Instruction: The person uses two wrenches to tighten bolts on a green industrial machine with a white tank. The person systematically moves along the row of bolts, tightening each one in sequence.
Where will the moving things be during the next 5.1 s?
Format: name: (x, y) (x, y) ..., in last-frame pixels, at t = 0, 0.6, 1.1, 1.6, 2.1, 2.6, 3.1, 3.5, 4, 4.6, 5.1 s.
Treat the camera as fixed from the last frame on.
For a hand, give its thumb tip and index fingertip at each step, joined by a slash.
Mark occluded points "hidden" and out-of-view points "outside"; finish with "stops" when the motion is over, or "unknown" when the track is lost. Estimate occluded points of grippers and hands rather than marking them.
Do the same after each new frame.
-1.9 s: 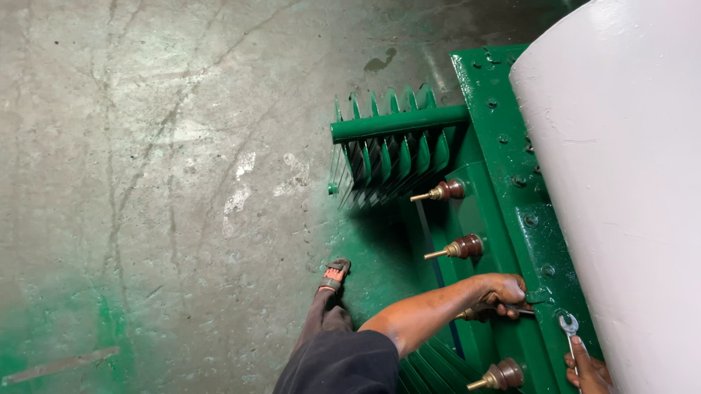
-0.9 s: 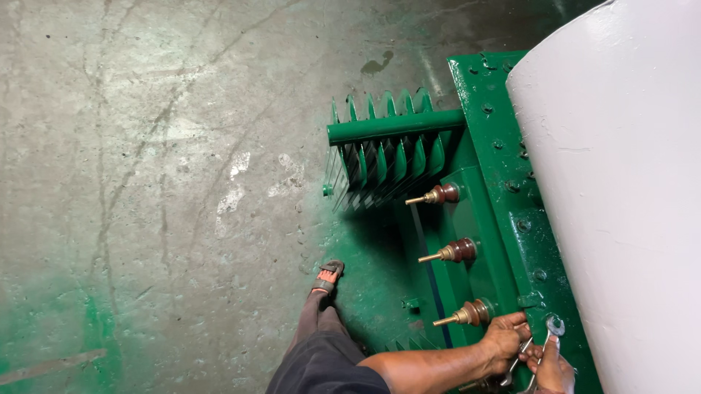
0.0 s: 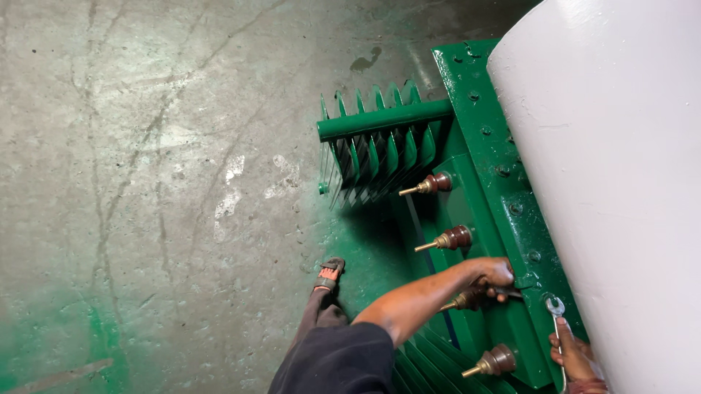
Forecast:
silver open-ended wrench: (498, 291) (496, 309) (506, 305) (489, 284) (468, 272) (487, 298) (501, 321) (475, 276) (488, 303) (507, 328) (486, 305)
silver open-ended wrench: (560, 341) (549, 352) (531, 315) (514, 313) (527, 337) (544, 365) (512, 331) (536, 346) (525, 342) (528, 339) (540, 342)
left hand: (523, 292)/(531, 294) (519, 301)/(523, 306) (513, 278)/(519, 276) (498, 276)/(504, 272) (483, 267)/(483, 267) (504, 290)/(507, 293) (512, 296)/(515, 299) (495, 269)/(500, 273) (504, 290)/(508, 291) (517, 300)/(519, 301) (504, 284)/(506, 285)
right hand: (554, 317)/(543, 339) (551, 322)/(538, 348) (540, 286)/(529, 305) (530, 285)/(515, 298) (556, 297)/(545, 304) (558, 315)/(544, 322) (528, 302)/(512, 312) (540, 310)/(545, 310) (533, 308)/(528, 317) (538, 306)/(523, 321) (545, 307)/(532, 326)

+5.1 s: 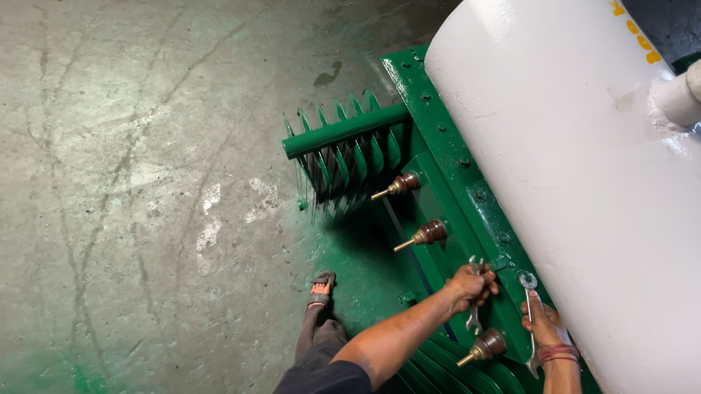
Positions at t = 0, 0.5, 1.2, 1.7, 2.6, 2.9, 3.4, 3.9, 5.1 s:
silver open-ended wrench: (475, 295) (481, 305) (483, 308) (483, 315) (477, 314) (473, 306) (479, 291) (471, 288) (474, 315)
silver open-ended wrench: (531, 324) (528, 326) (531, 323) (530, 332) (519, 336) (506, 335) (496, 304) (521, 320) (475, 319)
left hand: (490, 272)/(491, 272) (500, 283)/(503, 286) (504, 290)/(504, 293) (499, 284)/(498, 296) (491, 289)/(492, 295) (490, 283)/(492, 293) (490, 270)/(492, 277) (490, 265)/(489, 271) (487, 280)/(492, 279)
right hand: (530, 289)/(521, 309) (526, 289)/(529, 289) (529, 296)/(528, 304) (524, 298)/(522, 299) (523, 296)/(524, 296) (518, 291)/(517, 292) (516, 273)/(512, 274) (528, 274)/(522, 277) (494, 286)/(488, 291)

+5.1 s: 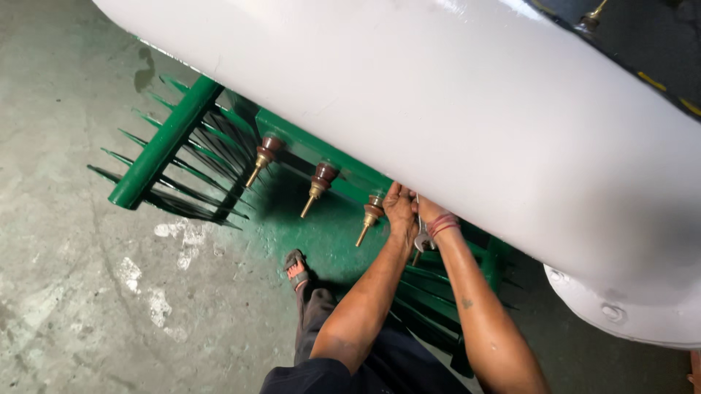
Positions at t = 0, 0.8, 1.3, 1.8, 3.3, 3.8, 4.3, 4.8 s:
silver open-ended wrench: (417, 218) (415, 211) (417, 209) (420, 204) (431, 200) (426, 199) (364, 197) (286, 85)
silver open-ended wrench: (421, 219) (425, 213) (463, 198) (455, 193) (461, 193) stops
left hand: (410, 180)/(414, 176) (404, 177)/(403, 174) (422, 174)/(424, 172) (418, 172)/(423, 167) (422, 163)/(429, 171) (419, 166)/(424, 171) (375, 186)/(373, 181) (307, 60)/(309, 61)
right hand: (419, 180)/(417, 188) (418, 175)/(416, 186) (443, 170)/(446, 166) (437, 167)/(442, 158) (443, 168)/(447, 159) (443, 168)/(447, 159) (440, 165)/(445, 177) (447, 165)/(453, 182)

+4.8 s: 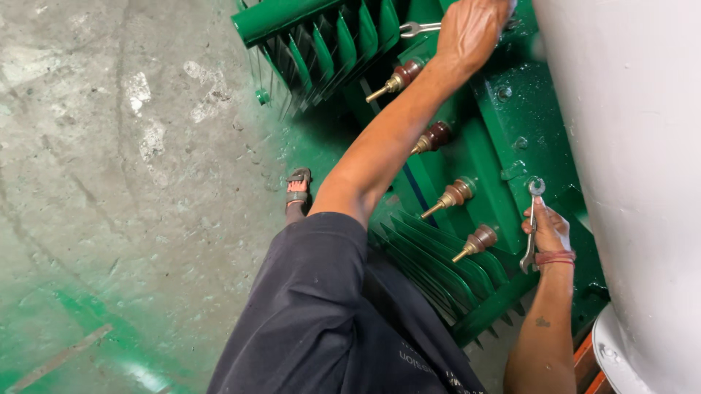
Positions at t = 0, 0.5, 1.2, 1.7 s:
silver open-ended wrench: (451, 25) (431, 48) (400, 229) (476, 196)
silver open-ended wrench: (532, 225) (528, 233) (458, 285) (431, 295)
left hand: (496, 14)/(496, 15) (464, 37)/(467, 30) (416, 199)/(412, 208) (490, 171)/(497, 169)
right hand: (537, 199)/(526, 215) (539, 208)/(525, 224) (467, 263)/(451, 273) (440, 276)/(425, 286)

